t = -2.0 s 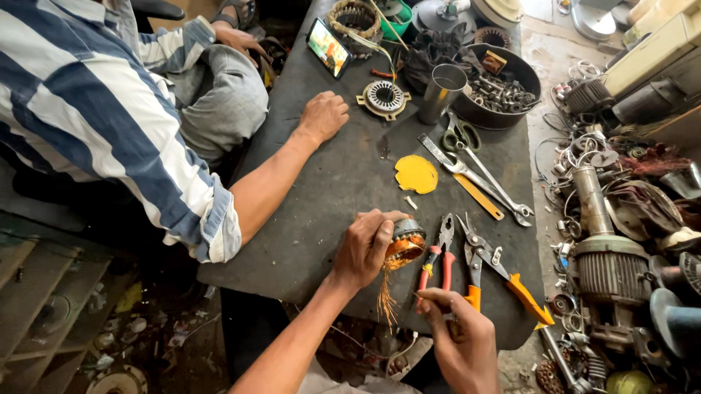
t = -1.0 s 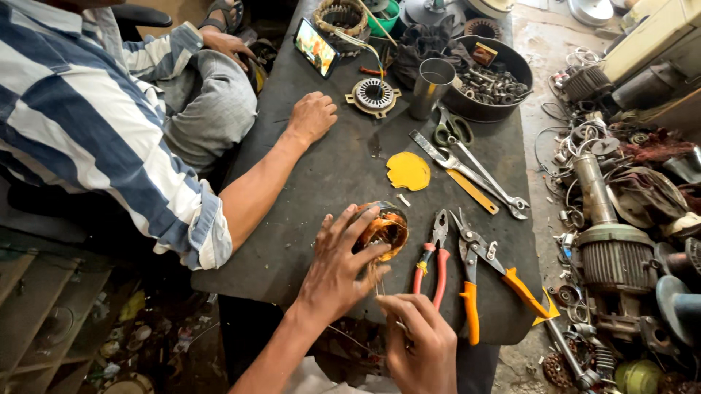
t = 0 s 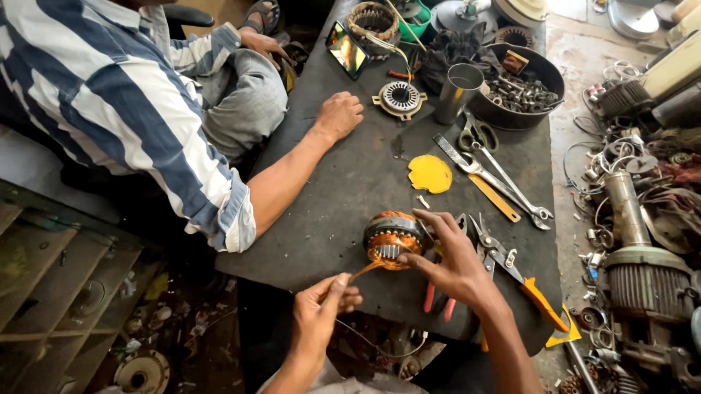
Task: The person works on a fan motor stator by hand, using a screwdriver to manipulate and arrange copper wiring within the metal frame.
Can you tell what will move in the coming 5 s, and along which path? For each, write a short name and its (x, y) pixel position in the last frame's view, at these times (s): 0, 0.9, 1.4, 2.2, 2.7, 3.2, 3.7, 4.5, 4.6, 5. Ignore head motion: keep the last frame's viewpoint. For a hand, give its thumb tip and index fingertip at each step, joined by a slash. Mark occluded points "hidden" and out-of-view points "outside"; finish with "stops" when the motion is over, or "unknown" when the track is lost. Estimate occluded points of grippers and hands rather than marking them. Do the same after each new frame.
left hand: (342, 278)/(352, 279) (381, 278)/(364, 256) (376, 266)/(368, 266) (369, 268)/(374, 285) (331, 308)/(329, 322) (366, 307)/(358, 291) (361, 286)/(354, 290) (353, 328)/(336, 313) (366, 315)/(365, 292) (358, 287)/(361, 277)
right hand: (400, 261)/(414, 211) (400, 267)/(418, 223) (399, 268)/(417, 223) (395, 275)/(418, 230) (403, 277)/(420, 232) (402, 259)/(420, 220) (408, 259)/(423, 224) (401, 269)/(412, 221) stops

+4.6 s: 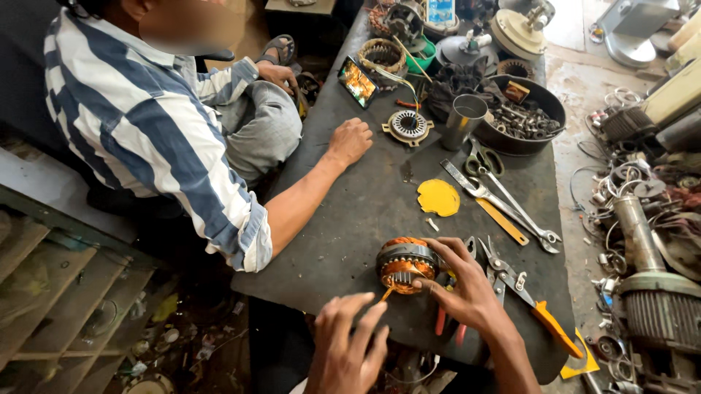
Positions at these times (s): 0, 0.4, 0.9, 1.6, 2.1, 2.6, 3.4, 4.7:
fan motor stator with copper windings: (406, 265) (407, 266) (407, 268) (422, 256) (425, 253) (418, 254) (417, 253) (418, 260)
small yellow-handled screwdriver: (450, 282) (451, 282) (451, 285) (463, 281) (453, 306) (436, 288) (424, 287) (446, 299)
left hand: (379, 333)/(378, 308) (371, 304)/(373, 294) (358, 330)/(359, 348) (428, 280)/(441, 247) (425, 255)/(437, 236) (415, 251)/(427, 227) stops
right hand: (413, 285)/(424, 239) (414, 286)/(426, 240) (414, 290)/(428, 243) (453, 292)/(449, 247) (456, 308)/(447, 284) (436, 298)/(439, 286) (428, 289)/(428, 286) (428, 299)/(422, 295)

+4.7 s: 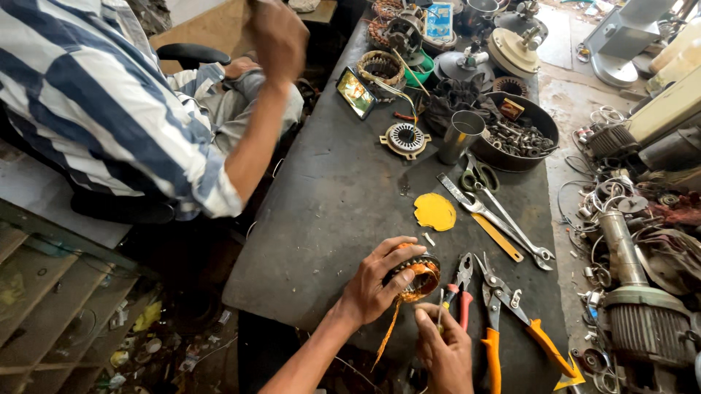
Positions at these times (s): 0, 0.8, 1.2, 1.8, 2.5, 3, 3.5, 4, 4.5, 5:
small yellow-handled screwdriver: (439, 315) (450, 322) (442, 307) (434, 296) (429, 305) (429, 299) (423, 311) (425, 306) (418, 311) (422, 304)
left hand: (411, 271)/(420, 247) (410, 294)/(417, 247) (410, 291)/(419, 246) stops
right hand: (421, 316)/(414, 311) (442, 331)/(447, 313) (439, 311)/(439, 301) (436, 297)/(435, 296) (439, 304)/(428, 305) (442, 307)/(429, 306) (409, 307)/(418, 290) (416, 302)/(419, 293) (411, 309)/(410, 297) (418, 300)/(419, 293)

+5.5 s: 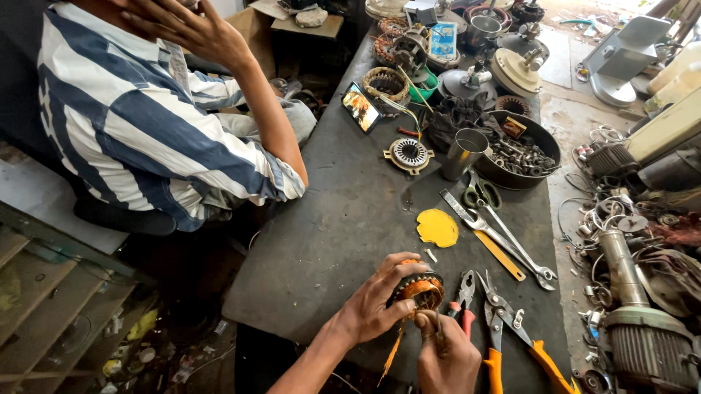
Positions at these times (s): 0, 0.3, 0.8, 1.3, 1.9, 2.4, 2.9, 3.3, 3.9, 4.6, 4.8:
fan motor stator with copper windings: (417, 293) (417, 293) (416, 294) (423, 293) (413, 295) (409, 290) stops
small yellow-handled screwdriver: (436, 334) (434, 341) (439, 339) (444, 337) (457, 296) (449, 299) (449, 299) (449, 299) (446, 297) stops
left hand: (411, 304)/(421, 266) (411, 306)/(421, 268) (408, 307)/(417, 268) (416, 330)/(424, 320) (410, 328)/(411, 322) (396, 330)/(402, 328) (386, 335)/(386, 331) (361, 339)/(361, 333) (337, 344)/(334, 344) (403, 336)/(405, 305) (400, 332)/(394, 305)
right hand: (422, 320)/(424, 312) (418, 327)/(422, 320) (424, 336)/(426, 330) (430, 320)/(432, 312) (437, 286)/(445, 259) (425, 292)/(430, 265) stops

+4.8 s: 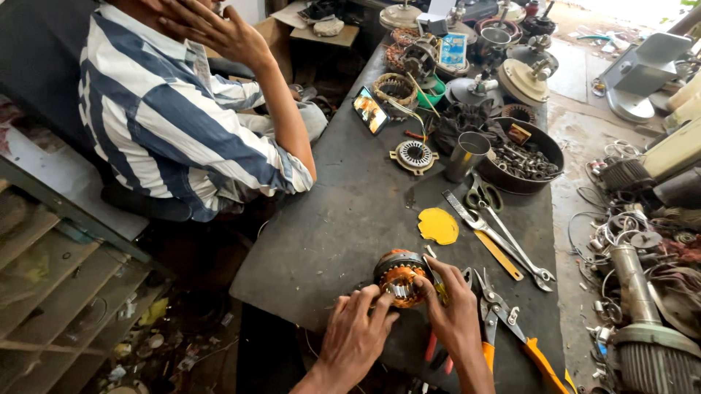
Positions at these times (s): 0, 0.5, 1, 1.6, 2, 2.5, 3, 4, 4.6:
small yellow-handled screwdriver: (438, 286) (439, 288) (438, 288) (438, 290) (438, 291) (439, 292) (439, 295) (436, 334) (435, 327)
left hand: (395, 319)/(390, 293) (395, 309)/(379, 305) (392, 301)/(381, 315) (348, 349)/(345, 375) (352, 330)/(345, 311) (383, 310)/(374, 310) (329, 331)/(331, 345) (406, 301)/(408, 250) (407, 307)/(413, 255)
right hand: (419, 279)/(428, 257) (420, 279)/(430, 257) (416, 281)/(428, 258) (418, 281)/(429, 260) (417, 281)/(428, 260) (420, 283)/(429, 260) (418, 285)/(427, 262) (431, 336)/(433, 313) (426, 319)/(426, 308)

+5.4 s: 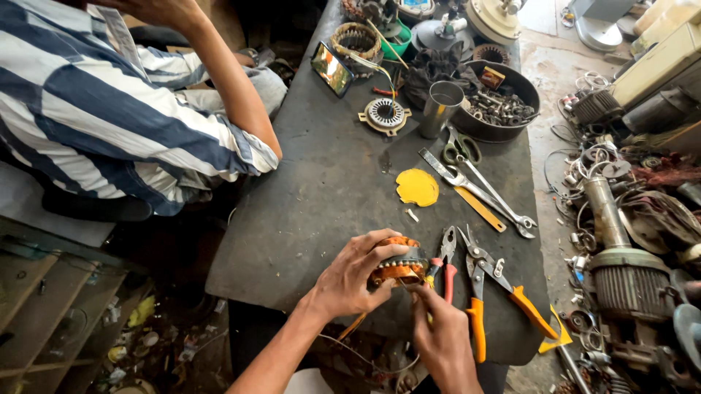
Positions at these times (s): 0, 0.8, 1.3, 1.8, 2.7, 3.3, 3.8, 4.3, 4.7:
small yellow-handled screwdriver: (425, 309) (407, 289) (404, 288) (413, 293) (390, 291) (390, 288) (392, 316) (394, 318) (389, 326)
left hand: (390, 285)/(404, 247) (395, 269)/(394, 235) (395, 268)/(395, 236) (378, 254)/(394, 228) (388, 261)/(396, 235) (382, 259)/(400, 238) (383, 262)/(397, 238) (386, 270)/(400, 254) (380, 304)/(390, 291)
right hand: (416, 300)/(415, 286) (412, 296)/(406, 288) (408, 295)/(404, 287) (408, 295)/(407, 274) (411, 314)/(395, 276) (408, 294)/(397, 273) (407, 313)/(398, 295) (391, 317)/(395, 304) (382, 321)/(386, 308)

